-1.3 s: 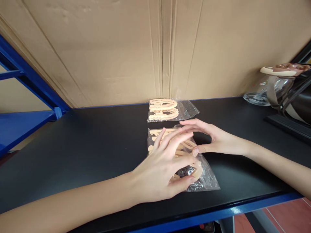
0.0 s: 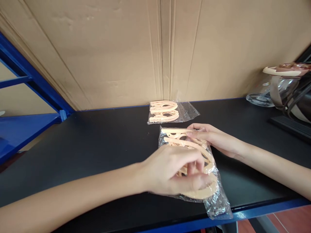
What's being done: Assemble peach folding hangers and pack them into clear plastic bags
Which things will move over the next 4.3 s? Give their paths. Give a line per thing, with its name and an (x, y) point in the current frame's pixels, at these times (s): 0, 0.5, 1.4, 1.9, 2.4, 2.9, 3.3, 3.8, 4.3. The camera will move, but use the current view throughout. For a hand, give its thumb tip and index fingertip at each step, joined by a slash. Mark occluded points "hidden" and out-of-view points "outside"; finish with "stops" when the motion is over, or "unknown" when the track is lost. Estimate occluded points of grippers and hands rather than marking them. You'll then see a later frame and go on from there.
clear plastic bag: (194, 167) (203, 156) (200, 128) (163, 111) (164, 111) (168, 111) (170, 110) (175, 110) (175, 110)
clear plastic bag: (172, 112) (174, 114) (161, 110) hidden hidden hidden hidden hidden hidden
bunch of peach folding hangers: (189, 159) (199, 152) (198, 126) (161, 110) (162, 111) (166, 111) (168, 110) stops
left hand: (212, 176)/(200, 176) (181, 107)/(188, 109) (165, 128)/(169, 118) (148, 125)/(149, 122) (155, 120)/(151, 107) (162, 119)/(160, 107) (169, 143)/(164, 118) (169, 153)/(169, 134) (167, 150)/(168, 134)
right hand: (187, 134)/(188, 138) (194, 125)/(194, 127) (198, 104)/(195, 106) (165, 96)/(166, 99) (164, 92)/(165, 94) (163, 103)/(165, 99) (162, 95)/(163, 95) (177, 147)/(169, 132) unknown

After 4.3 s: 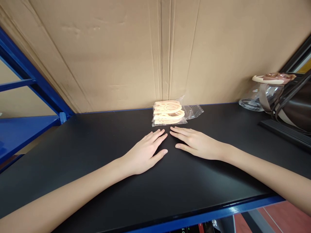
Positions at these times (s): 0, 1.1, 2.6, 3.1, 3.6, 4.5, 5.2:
clear plastic bag: (174, 113) (174, 109) hidden (198, 101) (225, 111) stops
clear plastic bag: hidden (167, 117) (167, 117) (166, 114) (165, 117) (163, 123) (99, 136)
bunch of peach folding hangers: (168, 113) (168, 108) (179, 158) (175, 170) stops
bunch of peach folding hangers: hidden (165, 116) (165, 116) (166, 114) (165, 117) (163, 123) (182, 143)
left hand: (168, 151)/(168, 135) (157, 103)/(156, 107) unknown

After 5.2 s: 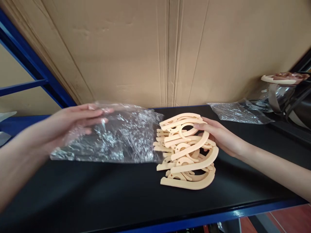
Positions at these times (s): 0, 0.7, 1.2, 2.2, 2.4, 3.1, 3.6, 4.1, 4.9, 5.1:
clear plastic bag: (112, 135) (190, 115) (236, 111) (235, 101) stops
bunch of peach folding hangers: (189, 142) (191, 154) stops
peach folding hanger: hidden (172, 131) (174, 122) (189, 99) (191, 100) (167, 83) (165, 92) (155, 101) (178, 84) (181, 87)
peach hanger clip: hidden hidden hidden (161, 104) (164, 107) hidden hidden hidden (148, 110) (148, 110)
left hand: (105, 113)/(105, 111) (170, 107)/(163, 105) (166, 127)/(163, 125) (168, 91)/(169, 97) (167, 92)/(169, 100) (159, 89)/(165, 96) (166, 97)/(169, 100) (169, 95)/(162, 104) (169, 86)/(168, 92) (170, 87)/(167, 96)
right hand: (192, 124)/(186, 121) (210, 96)/(202, 103) (236, 99)/(242, 100) (180, 91)/(176, 93) (179, 96)/(173, 98) (182, 75)/(189, 72) (174, 97)/(172, 97) (188, 102)/(188, 107) (180, 83)/(180, 86) (185, 87)/(181, 90)

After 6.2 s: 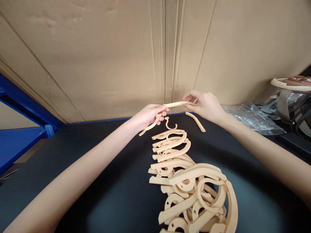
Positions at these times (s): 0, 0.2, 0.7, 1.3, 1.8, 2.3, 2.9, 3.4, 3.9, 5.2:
peach folding hanger: (173, 105) (171, 112) (201, 105) (202, 109) (197, 122) stops
peach folding hanger: (171, 136) (171, 136) (171, 136) (172, 137) (174, 132) (189, 117) (200, 118) (186, 110) (173, 104) (147, 137)
peach hanger clip: hidden hidden hidden hidden hidden (177, 104) (167, 121) (146, 127) hidden hidden
left hand: (169, 107)/(169, 113) (172, 109)/(170, 118) (151, 113)/(151, 120) (164, 136)/(161, 135) (168, 128)/(164, 132) (170, 96)/(169, 105) (168, 102)/(165, 114) (149, 109)/(146, 118) (154, 114)/(164, 118) (160, 118)/(156, 128)
right hand: (185, 105)/(184, 102) (177, 113)/(177, 115) (195, 94)/(192, 101) (208, 112)/(207, 108) (200, 121)/(198, 123) (180, 97)/(175, 97) (179, 102)/(178, 106) unknown

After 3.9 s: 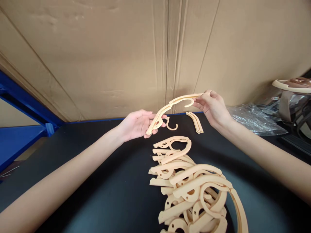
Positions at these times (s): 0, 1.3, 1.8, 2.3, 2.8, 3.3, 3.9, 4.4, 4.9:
peach folding hanger: (174, 104) (147, 137) (162, 128) (187, 111) (216, 122) (179, 108) (176, 112) (203, 113) (204, 114)
peach hanger arm: hidden (190, 103) (199, 122) (199, 122) (199, 122) (199, 122) (199, 122) (199, 122) hidden
peach hanger hook: hidden hidden hidden (164, 120) (176, 118) hidden hidden (164, 123) (164, 123)
left hand: (155, 114)/(165, 118) (161, 118)/(157, 128) (161, 114)/(161, 123) (170, 107)/(170, 117) (173, 112)/(173, 120) (167, 102)/(172, 120) (174, 111)/(174, 120) (145, 120)/(142, 122) (169, 142)/(166, 141)
right hand: (197, 98)/(206, 96) (193, 105)/(192, 111) (193, 109)/(198, 117) (182, 104)/(181, 106) (189, 102)/(187, 108) (198, 96)/(204, 94) (185, 115)/(181, 117) (207, 104)/(208, 99) (212, 118)/(212, 116)

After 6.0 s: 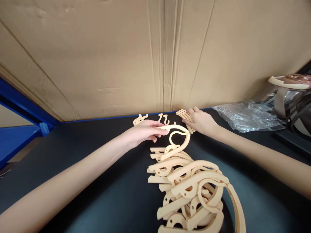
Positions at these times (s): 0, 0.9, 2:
peach folding hanger: (176, 138) (190, 110) (214, 114)
peach hanger clip: hidden (161, 117) (143, 120)
left hand: (172, 134)/(169, 132) (165, 95)/(160, 109) (148, 114)/(144, 120)
right hand: (183, 119)/(188, 115) (179, 96)/(178, 96) (198, 89)/(196, 87)

